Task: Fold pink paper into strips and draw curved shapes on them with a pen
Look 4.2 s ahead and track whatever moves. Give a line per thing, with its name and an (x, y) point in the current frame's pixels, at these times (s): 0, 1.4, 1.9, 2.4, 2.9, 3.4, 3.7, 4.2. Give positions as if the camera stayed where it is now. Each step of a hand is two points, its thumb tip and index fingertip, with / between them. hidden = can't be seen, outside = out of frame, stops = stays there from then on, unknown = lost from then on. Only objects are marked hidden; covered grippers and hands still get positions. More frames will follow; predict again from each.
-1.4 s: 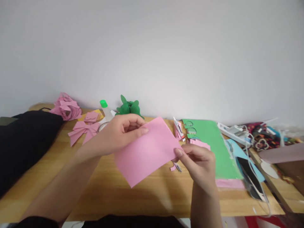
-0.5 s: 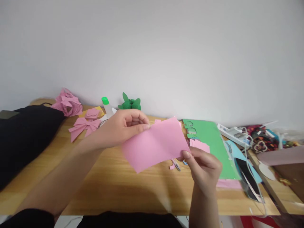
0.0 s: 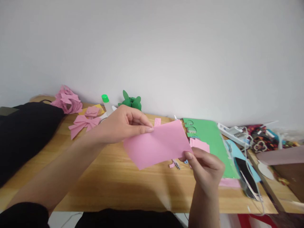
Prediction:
pink paper sheet: (158, 144) (144, 155) (148, 159) (154, 160) (151, 160) (156, 164) (159, 144) (155, 147)
left hand: (153, 130)/(152, 131) (151, 137)/(150, 139) (155, 139)/(153, 140) (144, 140)/(143, 142) (150, 140)/(149, 143) (132, 140)/(132, 143) (133, 146)/(135, 144) (140, 139)/(140, 132)
right hand: (184, 153)/(182, 158) (167, 137)/(166, 139) (159, 137)/(161, 142) (165, 140)/(170, 144) (161, 139)/(166, 143) (170, 144)/(174, 146) (179, 137)/(179, 141) (167, 145)/(167, 147)

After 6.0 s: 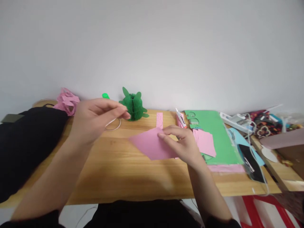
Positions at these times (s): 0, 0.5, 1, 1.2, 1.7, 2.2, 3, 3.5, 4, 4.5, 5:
pink paper sheet: (153, 144) (157, 146) (152, 141) (150, 141) (148, 146) (149, 147) (146, 154) stops
left hand: (131, 113)/(131, 117) (144, 133)/(144, 138) (144, 134)/(144, 136) (148, 135)/(147, 136) (155, 136)/(149, 138) (156, 141)/(148, 136) (127, 141)/(129, 133) (141, 140)/(145, 138) stops
right hand: (158, 134)/(159, 141) (171, 125)/(172, 134) (164, 132)/(171, 127) (155, 138)/(158, 130) (151, 142)/(153, 130) (150, 140)/(148, 133) (161, 136)/(161, 140) (166, 139)/(167, 147) (166, 141)/(166, 149) (166, 141)/(165, 146) (167, 151)/(168, 160)

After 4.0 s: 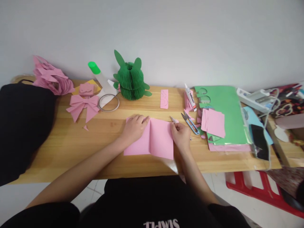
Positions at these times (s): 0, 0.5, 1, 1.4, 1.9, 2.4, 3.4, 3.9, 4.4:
pink paper sheet: (150, 137) (150, 136) (151, 137) (152, 137) (163, 139) (164, 141) (166, 151) (166, 128) (162, 106)
pink paper half sheet: hidden hidden hidden hidden (139, 137) (139, 136) (139, 135) (135, 143) (135, 143)
left hand: (143, 122)/(149, 119) (144, 123)/(149, 118) (145, 123)/(148, 118) (145, 123)/(149, 118) (144, 123)/(148, 119) (145, 129)/(146, 121) (148, 128)/(150, 134) (167, 128)/(171, 111) (160, 95)/(160, 86)
right hand: (172, 123)/(171, 130) (171, 122)/(170, 127) (172, 132)/(173, 141) (173, 132)/(174, 142) (172, 137)/(177, 146) (171, 145)/(173, 153) (178, 153)/(179, 161) (185, 97)/(173, 105) (179, 82)/(170, 96)

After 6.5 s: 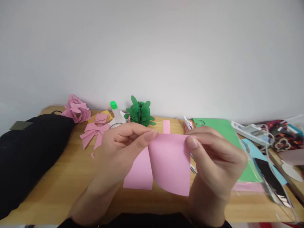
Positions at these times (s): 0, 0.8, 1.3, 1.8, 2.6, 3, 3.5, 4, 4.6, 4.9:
pink paper sheet: (170, 162) (181, 161) (185, 166) (218, 200) (149, 179) (149, 159) (150, 163) (154, 161) (157, 158) (156, 158)
left hand: (154, 131)/(154, 134) (169, 147)/(169, 145) (163, 146)/(165, 146) (183, 191)/(209, 196) (151, 159)/(146, 164) (153, 149)/(150, 150) (154, 152)/(154, 150) unknown
right hand: (185, 138)/(185, 145) (204, 145)/(203, 152) (212, 153)/(212, 157) (252, 211)/(235, 195) (173, 171)/(173, 182) (160, 158)/(159, 166) (162, 159)/(162, 171) (170, 162)/(166, 167) (172, 159)/(168, 162) (173, 158)/(168, 161)

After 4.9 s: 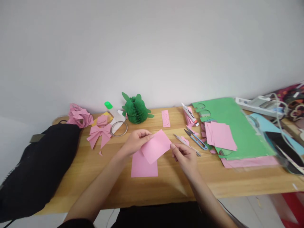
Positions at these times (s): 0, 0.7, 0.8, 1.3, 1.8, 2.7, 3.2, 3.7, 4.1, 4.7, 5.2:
pink paper sheet: (156, 147) (156, 148) (157, 149) (161, 158) (158, 158) (167, 160) (169, 158) (167, 161) (154, 157) (163, 145) (156, 146)
left hand: (155, 136)/(153, 139) (154, 137)/(153, 139) (155, 138)/(154, 141) (160, 144)/(161, 148) (159, 145)/(158, 150) (153, 150)/(152, 155) (148, 145)/(147, 149) (159, 148)/(157, 154) (149, 146)/(148, 152) (148, 135)/(152, 144) (154, 137)/(153, 142)
right hand: (170, 144)/(168, 148) (171, 149)/(170, 153) (170, 149)/(171, 152) (163, 145)/(163, 146) (176, 145)/(177, 144) (169, 147)/(175, 150) (172, 144)/(179, 148) (163, 148)/(164, 152) (175, 145)/(177, 147) (168, 135)/(169, 139) (158, 143)/(156, 135)

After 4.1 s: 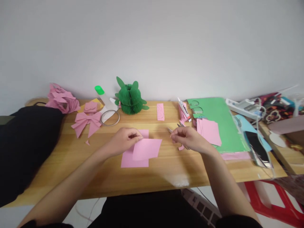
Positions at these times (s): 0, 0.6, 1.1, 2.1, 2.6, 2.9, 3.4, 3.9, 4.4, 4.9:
pink paper sheet: (147, 149) (157, 137) (150, 138) (157, 137) (157, 138) (157, 138) (158, 139) (160, 139) stops
left hand: (143, 137)/(140, 143) (143, 126)/(146, 135) (148, 129)/(146, 134) (140, 139)/(147, 133) (142, 137)/(148, 129) stops
right hand: (168, 138)/(170, 140) (163, 127)/(163, 132) (152, 135)/(150, 127) (160, 129)/(161, 130) (163, 130)/(163, 136) (163, 131)/(162, 136) (165, 131)/(165, 138) (163, 132)/(167, 142) (163, 132)/(169, 142) (162, 140)/(168, 146)

